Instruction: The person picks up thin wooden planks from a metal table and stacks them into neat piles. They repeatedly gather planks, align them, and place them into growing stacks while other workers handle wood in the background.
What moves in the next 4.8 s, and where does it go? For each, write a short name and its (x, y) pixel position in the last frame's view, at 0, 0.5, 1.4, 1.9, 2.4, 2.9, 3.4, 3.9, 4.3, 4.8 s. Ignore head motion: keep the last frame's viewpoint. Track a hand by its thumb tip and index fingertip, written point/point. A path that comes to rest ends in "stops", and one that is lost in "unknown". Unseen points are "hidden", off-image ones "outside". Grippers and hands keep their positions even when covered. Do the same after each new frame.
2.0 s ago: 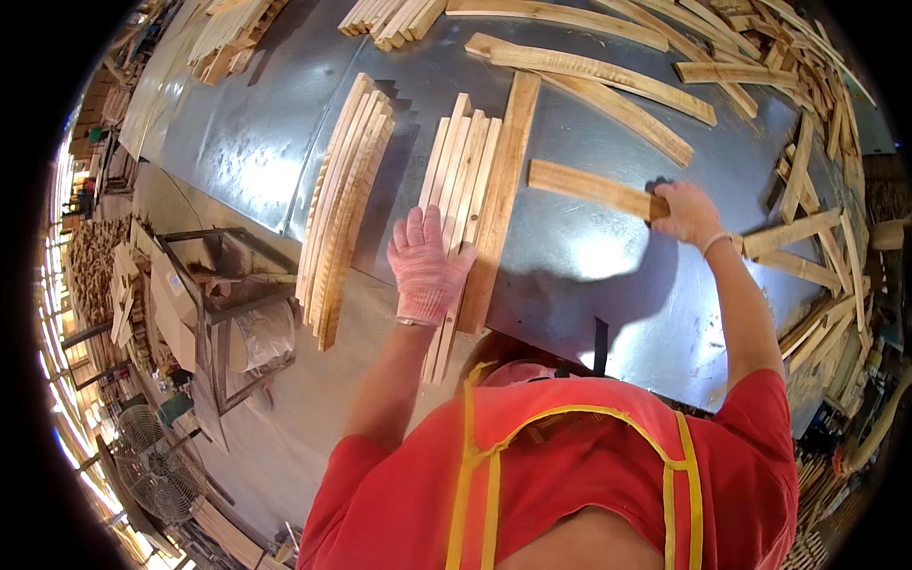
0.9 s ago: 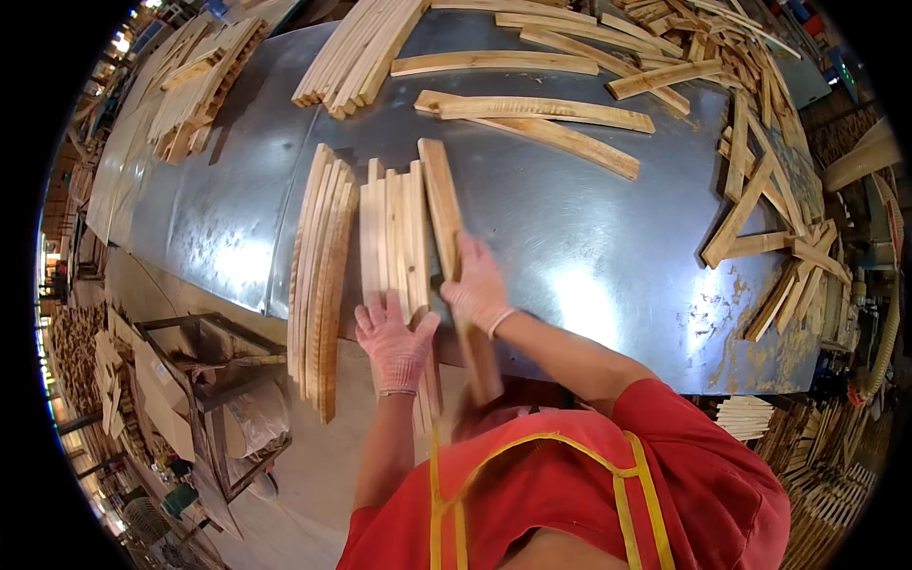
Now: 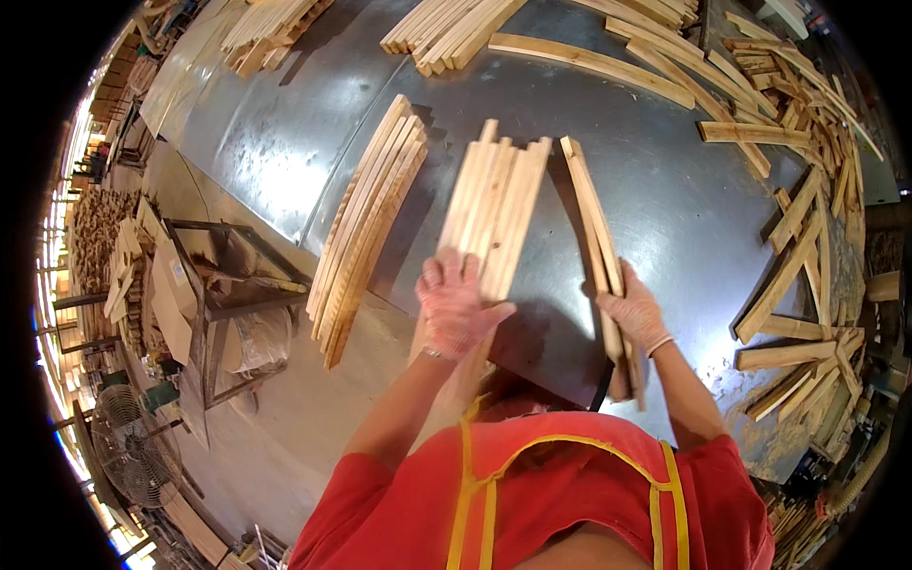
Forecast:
wide stack of pale planks: (484, 242) (480, 280) (516, 255) (515, 238) (515, 250) (515, 250) (515, 250) (515, 250) (515, 243) (508, 263)
curved wooden plank: (607, 259) (588, 288) (530, 257) hidden hidden hidden hidden hidden hidden hidden
curved wooden plank: (594, 268) (553, 274) hidden hidden hidden hidden hidden hidden hidden hidden
thin wooden plank: hidden hidden (800, 284) (756, 270) (741, 296) (866, 250) hidden hidden hidden hidden
thin wooden plank: hidden hidden hidden (857, 350) (857, 350) (857, 350) (788, 300) (686, 321) hidden hidden
ridged wooden plank: hidden (768, 355) (768, 355) (768, 355) (768, 355) (768, 355) (768, 355) (768, 355) (766, 363) (714, 301)
left hand: (504, 307)/(471, 258) (530, 345)/(512, 284) (516, 328)/(501, 273) (494, 329)/(487, 287) (500, 313)/(492, 274) (495, 314)/(485, 279) (479, 319)/(466, 278) (612, 357)/(608, 337) (499, 343)/(500, 312) (676, 367)/(688, 324)
right hand: (596, 290)/(611, 256) (562, 278)/(591, 266) (582, 274)/(585, 247) (727, 269)/(731, 253) (689, 338)/(712, 320) (819, 262)/(821, 249) (742, 314)/(749, 296) (655, 325)/(647, 311) (759, 358)/(765, 363) (790, 382)/(803, 389)

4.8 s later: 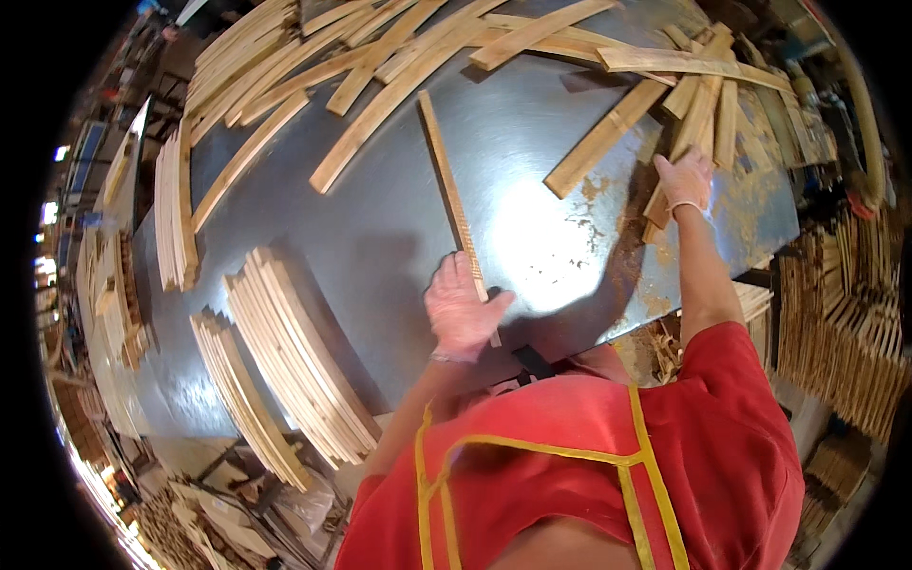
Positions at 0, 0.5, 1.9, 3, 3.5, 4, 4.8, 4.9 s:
ridged wooden plank: (456, 211) (373, 295) (374, 302) hidden hidden hidden hidden hidden
thin wooden plank: (684, 150) (520, 236) (392, 284) hidden hidden hidden hidden hidden
thin wooden plank: (606, 137) (606, 137) (606, 137) (606, 137) (586, 179) (530, 275) (323, 350) hidden
thin wooden plank: hidden hidden hidden (641, 157) (641, 157) (625, 195) (351, 321) (341, 331)
left hand: (493, 293)/(458, 253) (379, 348)/(398, 324) (404, 344)/(404, 321) (368, 387)/(332, 369) (502, 287)/(479, 241) (463, 399)/(467, 361) (415, 413)/(383, 396) (408, 405)/(371, 389)
right hand: (668, 157)/(695, 147) (510, 324)/(509, 282) (511, 151)/(512, 134) (433, 264)/(428, 234) (525, 230)/(525, 217) (609, 217)/(600, 215) (405, 401)/(395, 376) (395, 395)/(382, 374)

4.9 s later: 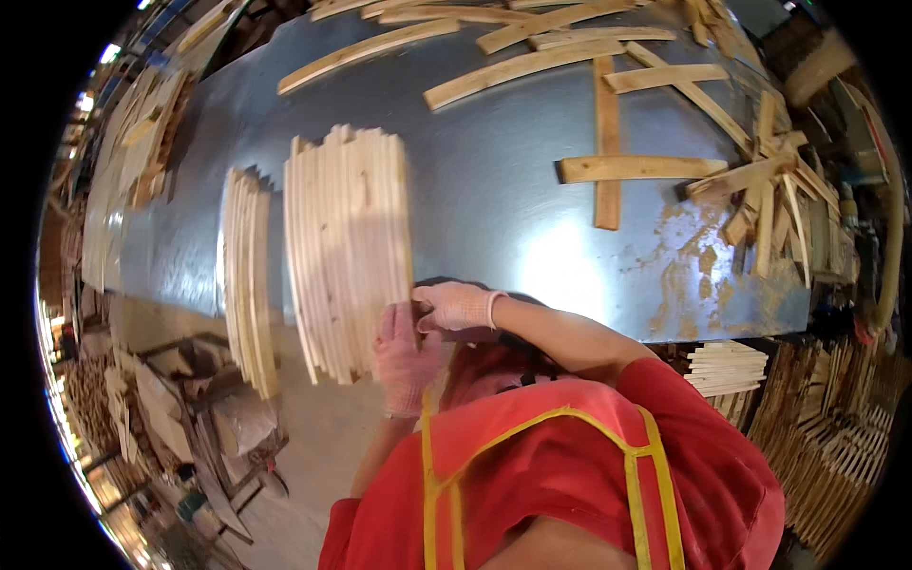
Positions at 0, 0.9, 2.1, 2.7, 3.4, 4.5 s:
wide stack of pale planks: (349, 254) (350, 253) (350, 253) (350, 253) (350, 253) (437, 230)
knotty wooden plank: (641, 168) (659, 185) hidden hidden hidden hidden
thin wooden plank: (741, 177) (710, 185) hidden hidden hidden hidden
brownish wooden plank: (607, 142) (607, 142) (595, 133) (542, 138) (422, 248) hidden
pair of wooden planks: hidden hidden (763, 138) (694, 158) (442, 254) (458, 199)
left hand: (435, 336)/(405, 305) (582, 254)/(576, 208) (504, 300)/(487, 255) (495, 220)/(471, 183) (471, 358)/(455, 341) (426, 226)/(398, 238)
right hand: (424, 322)/(416, 298) (672, 208)/(697, 199) (585, 184)/(600, 160) (721, 139)/(716, 141) (464, 244)/(473, 221) (448, 204)/(463, 186)

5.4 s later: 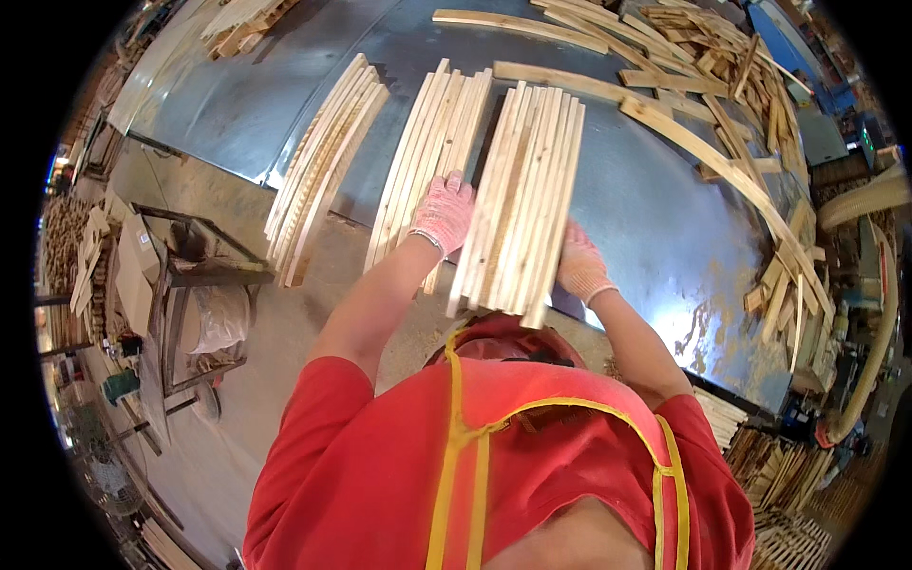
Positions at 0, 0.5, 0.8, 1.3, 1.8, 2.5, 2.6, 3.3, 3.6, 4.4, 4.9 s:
wide stack of pale planks: (520, 199) (518, 207) (464, 201) (462, 190) (442, 166) (442, 166) (442, 166) (487, 182) (465, 169) (325, 127) (331, 127)
narrow stack of curved planks: (322, 164) (322, 164) (322, 164) (322, 164) (326, 145) (333, 174) (345, 163) (431, 177) (417, 169) (293, 121) (286, 117)
tan wooden plank: (514, 199) (514, 199) (514, 199) (465, 185) (440, 152) (339, 163) (349, 153) hidden hidden hidden hidden
left hand: (465, 210)/(470, 188) (367, 208)/(354, 181) (448, 334)/(446, 335) (465, 313)/(442, 289) (320, 220)/(296, 199) (307, 182)/(309, 175) (320, 182)/(316, 171) (381, 181)/(368, 183) (370, 167)/(366, 173) (267, 135)/(257, 128) (289, 170)/(281, 139)
right hand: (552, 244)/(569, 216) (525, 232)/(557, 213) (506, 239)/(537, 216) (532, 204)/(548, 183) (422, 158)/(447, 125) (316, 205)/(337, 206) (322, 201)/(355, 197) (533, 208)/(557, 200) (465, 190)/(498, 192) (422, 132)/(428, 127) (587, 109)/(593, 94)

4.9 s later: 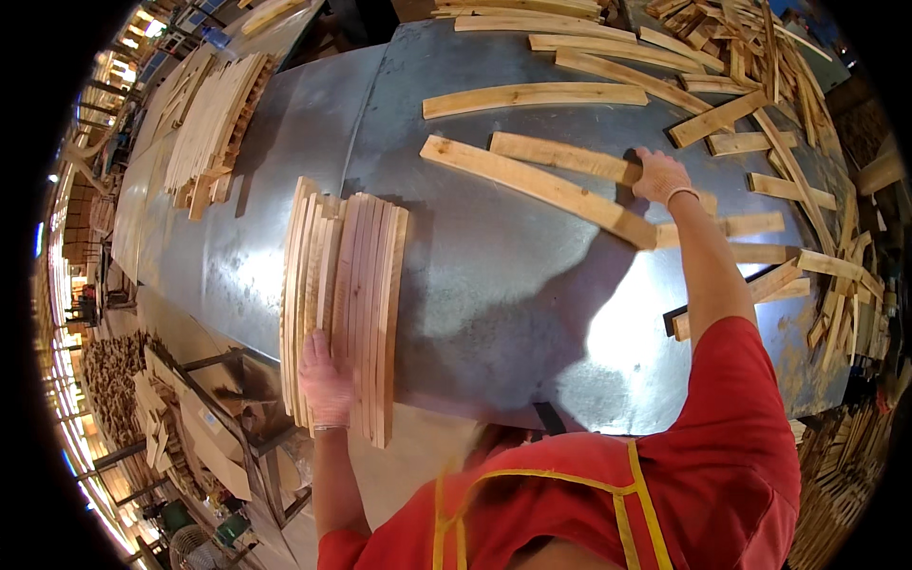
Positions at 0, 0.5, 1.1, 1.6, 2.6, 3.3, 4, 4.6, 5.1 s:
narrow stack of curved planks: (309, 299) (313, 323) stops
curved wooden plank: (606, 167) (504, 307) hidden hidden hidden hidden hidden hidden hidden
long curved wooden plank: (542, 185) (542, 185) (552, 211) (476, 258) (452, 287) hidden hidden hidden hidden
thin wooden plank: hidden hidden hidden hidden (719, 331) (655, 299) (512, 318) hidden hidden
curved wooden plank: hidden hidden hidden hidden (784, 249) (733, 218) (528, 328) hidden hidden
flat wooden plank: hidden hidden hidden (719, 265) (687, 253) (670, 256) (670, 256) (670, 256) (664, 235)
ridged wooden plank: hidden hidden hidden hidden hidden hidden (846, 347) (846, 347) (811, 291)
left hand: (344, 360)/(318, 332) (392, 360)/(373, 324) (344, 376)/(319, 349) (514, 290)/(483, 258) (447, 375)/(434, 353) (597, 327)/(594, 278) (521, 375)/(503, 339) (509, 372)/(490, 336) (643, 324)/(639, 283)
right hand: (643, 186)/(642, 158) (552, 315)/(557, 299) (601, 272)/(610, 242) (715, 285)/(712, 244) (639, 308)/(645, 276) (735, 234)/(751, 210) (549, 347)/(541, 327) (641, 326)/(649, 296) (757, 279)/(758, 253)

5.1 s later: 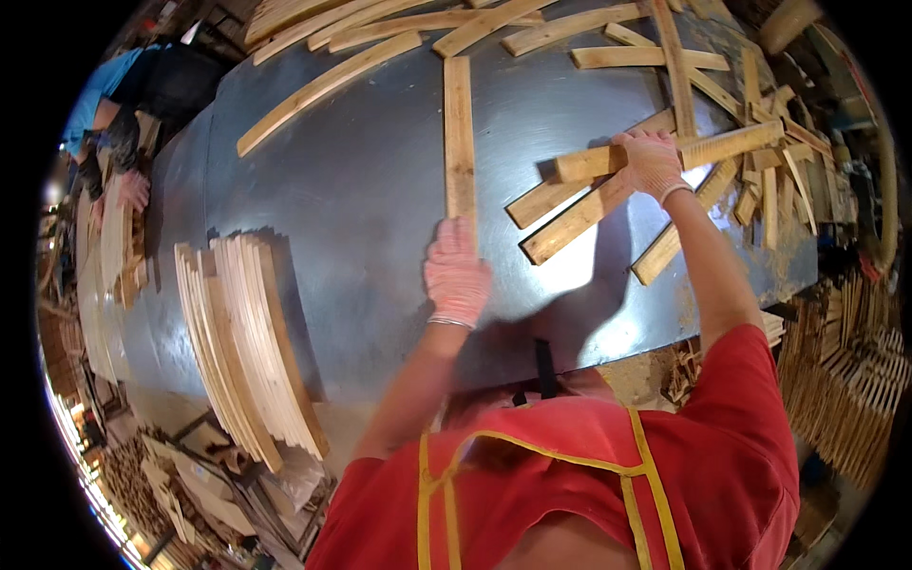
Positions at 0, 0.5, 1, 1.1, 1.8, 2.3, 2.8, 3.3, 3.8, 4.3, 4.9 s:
flat wooden plank: (459, 164) (342, 275) hidden hidden hidden hidden hidden hidden hidden hidden hidden
ridged wooden plank: (670, 151) (420, 327) (318, 420) (335, 387) hidden hidden hidden hidden hidden hidden hidden
pair of flat wooden planks: (587, 199) (587, 199) (587, 199) (587, 199) (587, 199) (534, 225) (349, 366) (349, 366) (427, 270) (272, 391) hidden
ridged yellowish plank: hidden (684, 233) (684, 233) (684, 233) (689, 215) (599, 233) (335, 326) hidden hidden hidden hidden
ridged yellowish plank: hidden (682, 190) (682, 190) (682, 190) (682, 190) (682, 190) (682, 190) (545, 206) (541, 217) (362, 332) hidden
left hand: (485, 263)/(461, 222) (370, 368)/(349, 347) (397, 368)/(375, 331) (373, 368)/(360, 337) (528, 266)/(514, 199) (434, 335)/(416, 287) (372, 379)/(363, 364) (271, 388)/(244, 377) (437, 358)/(417, 307) (382, 408)/(350, 378) (352, 384)/(316, 363)
right hand: (624, 169)/(618, 139) (468, 190)/(471, 191) (402, 256)/(405, 261) (408, 265)/(421, 246) (680, 196)/(705, 203) (592, 224)/(598, 202) (393, 337)/(390, 309) (518, 218)/(533, 191) (548, 176)/(588, 153) (356, 317)/(373, 284) (567, 172)/(588, 153)

